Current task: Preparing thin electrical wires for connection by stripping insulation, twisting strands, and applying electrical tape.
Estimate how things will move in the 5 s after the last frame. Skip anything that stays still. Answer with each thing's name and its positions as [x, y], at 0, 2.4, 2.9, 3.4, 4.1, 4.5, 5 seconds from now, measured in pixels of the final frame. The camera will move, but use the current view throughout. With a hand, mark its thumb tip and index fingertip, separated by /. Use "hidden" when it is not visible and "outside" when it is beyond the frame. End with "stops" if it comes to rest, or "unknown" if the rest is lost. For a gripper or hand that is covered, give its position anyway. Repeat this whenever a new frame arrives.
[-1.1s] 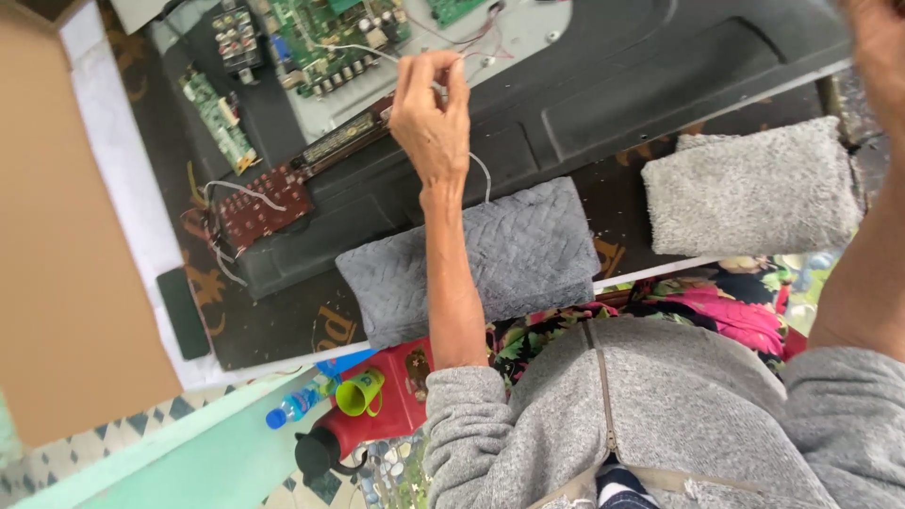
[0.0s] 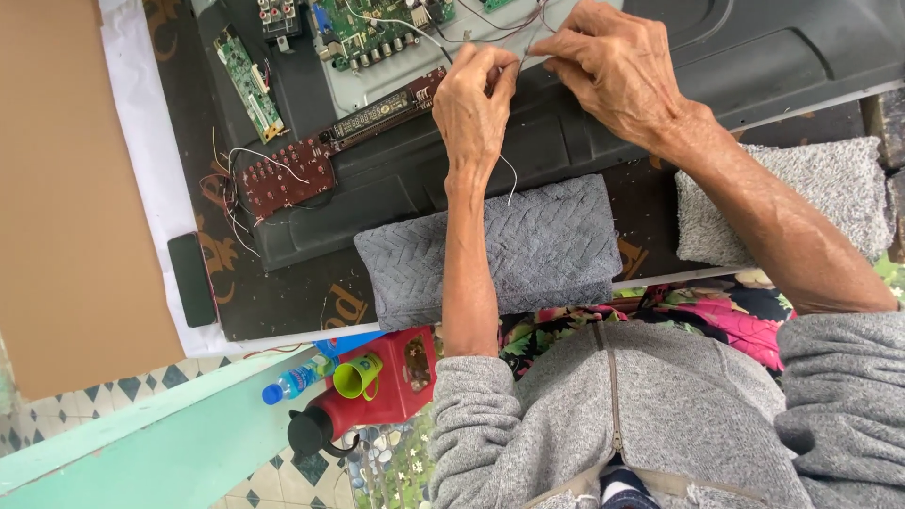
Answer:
loose thin white wire: [505, 161] hidden hidden hidden [523, 183] [530, 161] [527, 162]
left hand: [513, 66]/[513, 75] [452, 70]/[461, 54] [443, 70]/[453, 59] [467, 53]/[470, 38] [553, 66]/[555, 66] [546, 63]/[551, 66] [546, 67]/[550, 72]

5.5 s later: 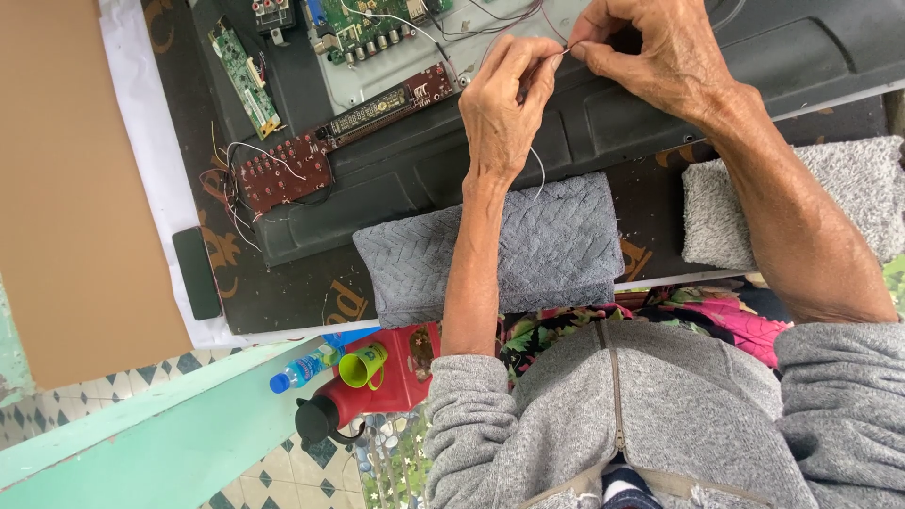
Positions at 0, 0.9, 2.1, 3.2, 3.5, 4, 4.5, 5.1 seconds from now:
loose thin white wire: [534, 153] [556, 164] [508, 169] [514, 164] [513, 162] [494, 182] stops
roll of black electrical tape: hidden outside [601, 11] outside [629, 5] [605, 48] [590, 43] [589, 45]
left hand: [554, 55]/[557, 62] [536, 53]/[545, 57] [542, 65]/[538, 68] [531, 62]/[537, 59] [534, 57]/[535, 59] [543, 65]/[545, 53] [568, 80]/[548, 48] [558, 68]/[554, 62]
right hand: [578, 42]/[580, 45] outside [626, 24]/[625, 10] [667, 9]/outside [667, 11]/outside [641, 63]/[635, 49] [602, 79]/[613, 58] [592, 86]/[599, 60]

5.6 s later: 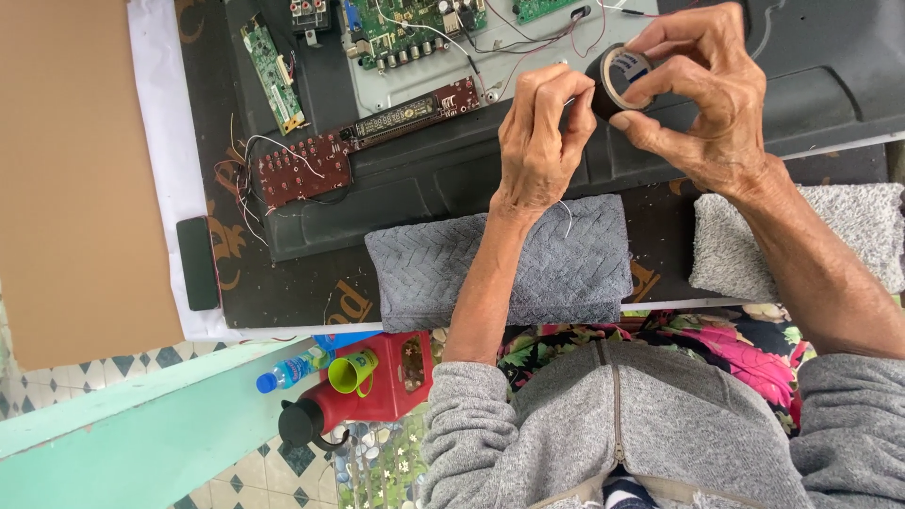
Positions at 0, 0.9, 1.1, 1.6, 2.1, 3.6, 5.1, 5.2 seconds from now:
roll of black electrical tape: [621, 81] [603, 90] [601, 84] [613, 79] [607, 81] [595, 100] [632, 79] [631, 83]
left hand: [584, 88]/[585, 85] [557, 79]/[565, 78] [554, 73]/[557, 69] [563, 78]/[570, 54] [564, 74]/[568, 73] [558, 77]/[559, 76] [639, 104]/[637, 57] [641, 102]/[638, 59]
right hand: [617, 112]/[626, 94] [610, 132]/[611, 110] [616, 122]/[617, 101] [625, 106]/[629, 81] [624, 110]/[623, 83] [607, 129]/[613, 85] [637, 64]/[649, 68] [637, 66]/[647, 69]

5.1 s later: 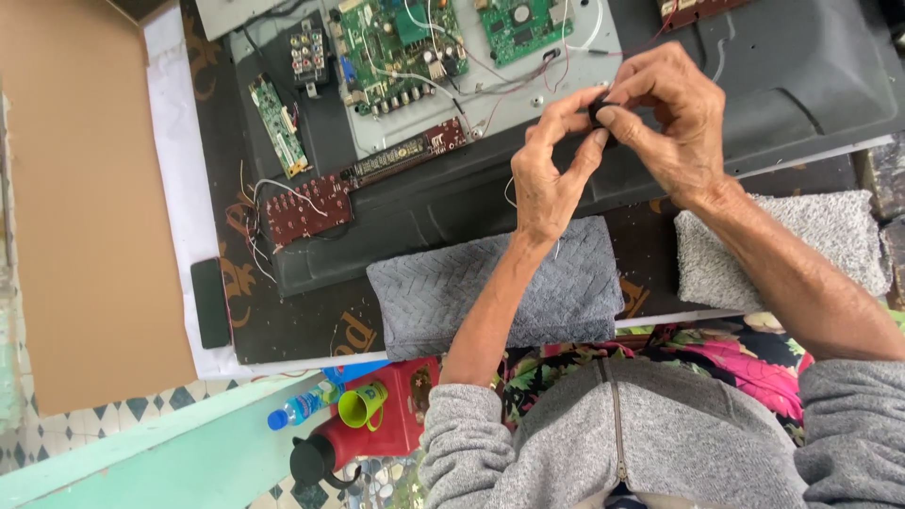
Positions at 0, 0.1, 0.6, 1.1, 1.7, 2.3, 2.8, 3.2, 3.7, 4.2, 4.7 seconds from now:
roll of black electrical tape: [598, 115] [597, 118] [602, 122] [607, 120] [608, 124] [623, 129] [631, 141] [618, 132] [630, 141] [627, 141] [625, 150]
small steel knife blade: hidden hidden hidden hidden hidden outside outside outside outside [860, 103] [667, 146]
left hand: [607, 136]/[599, 96] [608, 135]/[600, 97] [608, 130]/[604, 101] [614, 132]/[605, 106] [606, 132]/[600, 100] [621, 134]/[626, 118] [620, 144]/[644, 127] [610, 137]/[627, 115] [624, 143]/[641, 124] [615, 142]/[630, 121] [619, 151]/[636, 125]
right hand: [601, 101]/[613, 104] [601, 103]/[611, 105] [601, 103]/[613, 106] [605, 94]/[620, 99] [613, 95]/[620, 101] [620, 101]/[628, 103] [661, 125]/[650, 116] unknown

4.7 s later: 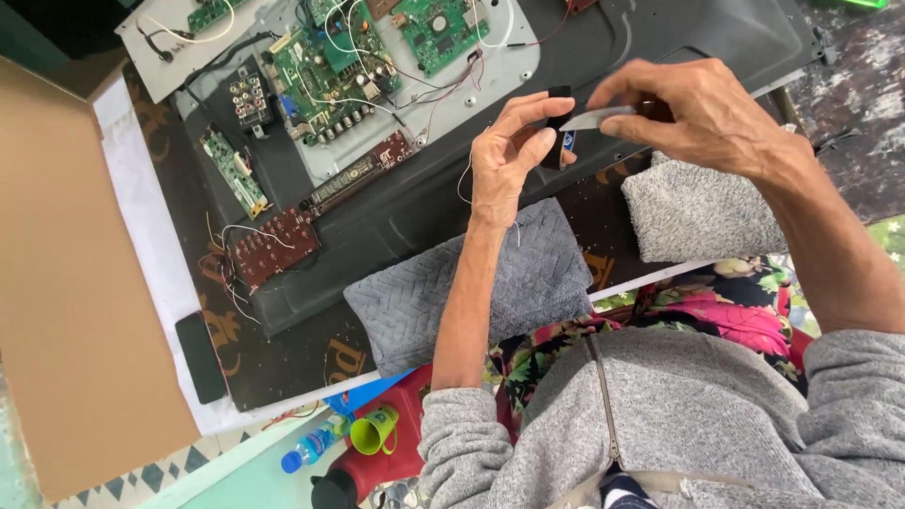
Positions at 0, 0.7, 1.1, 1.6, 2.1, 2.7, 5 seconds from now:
roll of black electrical tape: [559, 130] [562, 144] [562, 144] [558, 143] [557, 143] [559, 154] hidden
small steel knife blade: [597, 119] [582, 122] [568, 128] [565, 125] [566, 125] [750, 65] [875, 82]
small piece of black tape: hidden hidden hidden hidden hidden [559, 85] [598, 109]
left hand: [554, 133]/[564, 105] [556, 139]/[565, 111] [561, 140]/[570, 109] [554, 138]/[566, 106] [554, 141]/[565, 110] [564, 130]/[569, 91] [571, 141]/[596, 120]
right hand: [607, 127]/[598, 105] [593, 128]/[581, 108] [579, 131]/[583, 113] [577, 128]/[578, 114] [576, 128]/[576, 120] [745, 88]/[752, 64] outside

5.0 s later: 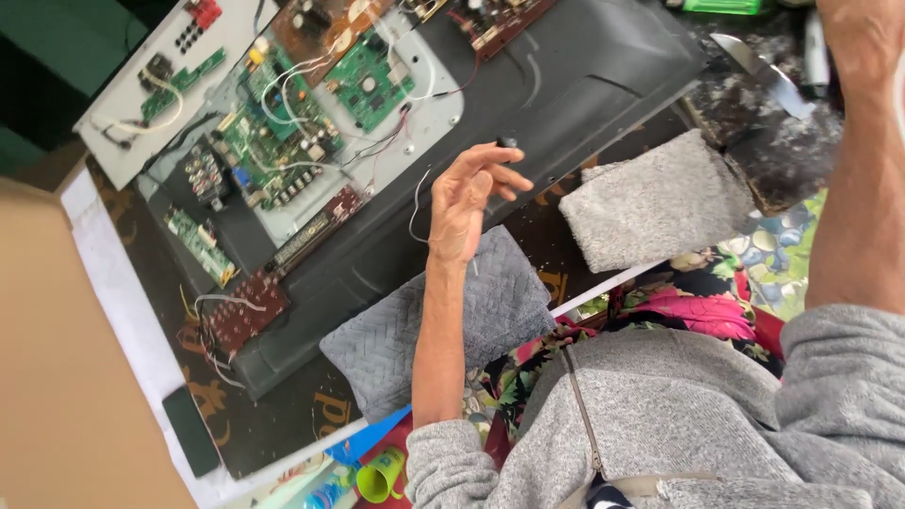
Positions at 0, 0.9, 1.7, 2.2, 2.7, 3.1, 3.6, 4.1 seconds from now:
small piece of black tape: [508, 143] [368, 139] [379, 140] [391, 134] [389, 116] hidden hidden hidden
left hand: [488, 175]/[510, 152] [355, 186]/[378, 145] [371, 177]/[393, 146] [397, 175]/[402, 140] [395, 168]/[380, 138] [398, 160]/[377, 145] [388, 165]/[368, 149] [385, 164]/[375, 158]
right hand: outside/[847, 6] [360, 121]/[378, 127] [379, 129]/[395, 136] [380, 121]/[398, 124] [375, 102]/[392, 103] [378, 155]/[387, 152] [380, 157]/[388, 145] [382, 162]/[389, 149]

